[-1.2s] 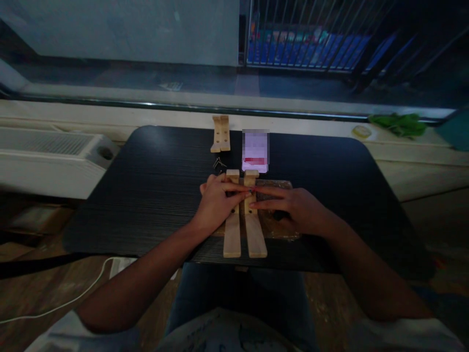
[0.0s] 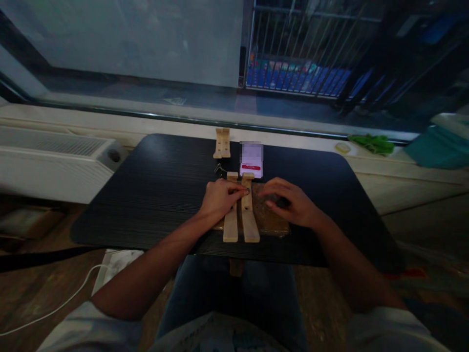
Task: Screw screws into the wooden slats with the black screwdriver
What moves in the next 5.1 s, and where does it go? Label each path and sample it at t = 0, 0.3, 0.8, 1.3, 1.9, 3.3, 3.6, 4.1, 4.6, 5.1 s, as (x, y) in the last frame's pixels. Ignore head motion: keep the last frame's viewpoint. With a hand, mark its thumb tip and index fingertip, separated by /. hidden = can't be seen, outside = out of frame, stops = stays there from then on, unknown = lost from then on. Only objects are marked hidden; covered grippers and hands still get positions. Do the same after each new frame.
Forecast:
black screwdriver: (281, 202) (303, 178) (270, 159) (265, 161) (262, 161) (260, 164) (259, 165) (259, 163) (253, 167) (256, 167)
right hand: (269, 202)/(259, 198) (319, 147)/(297, 169) (259, 146)/(268, 158) (255, 152)/(262, 162) (250, 154)/(259, 162) (246, 159)/(254, 169) (246, 160)/(253, 170) (242, 160)/(251, 168) (244, 161)/(251, 158) (247, 158)/(253, 158)

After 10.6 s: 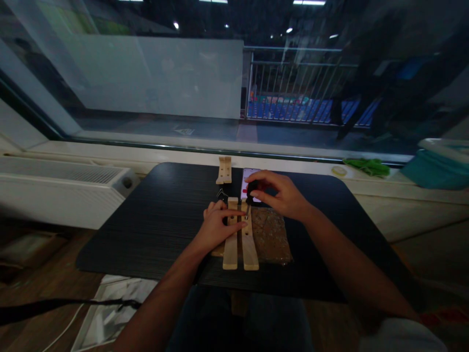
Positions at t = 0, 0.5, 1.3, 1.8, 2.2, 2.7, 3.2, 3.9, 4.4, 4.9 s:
right hand: (250, 194)/(243, 185) (254, 194)/(244, 180) (247, 198)/(253, 182) (251, 195)/(241, 186) (256, 192)/(243, 180) (253, 194)/(246, 182) (250, 197)/(243, 184) (254, 195)/(243, 187) (251, 197)/(244, 186) (252, 196)/(248, 182)

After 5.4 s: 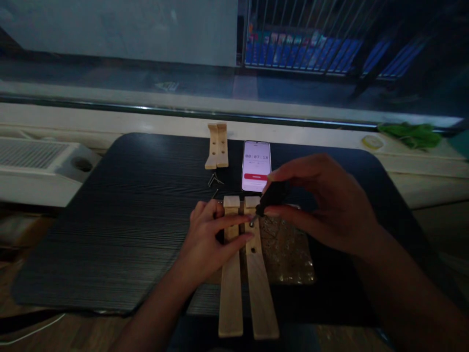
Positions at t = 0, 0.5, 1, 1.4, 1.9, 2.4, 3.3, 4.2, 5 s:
left hand: (247, 233)/(250, 218) (248, 234)/(250, 219) (247, 233)/(250, 217) (249, 229)/(249, 213) (247, 223)/(247, 210) stops
right hand: (266, 212)/(269, 185) (266, 216)/(266, 189) (265, 215)/(258, 197) (276, 205)/(261, 180) (266, 205)/(266, 169) (256, 210)/(258, 176) (270, 208)/(261, 190) (263, 214)/(253, 195) (266, 212)/(256, 191)

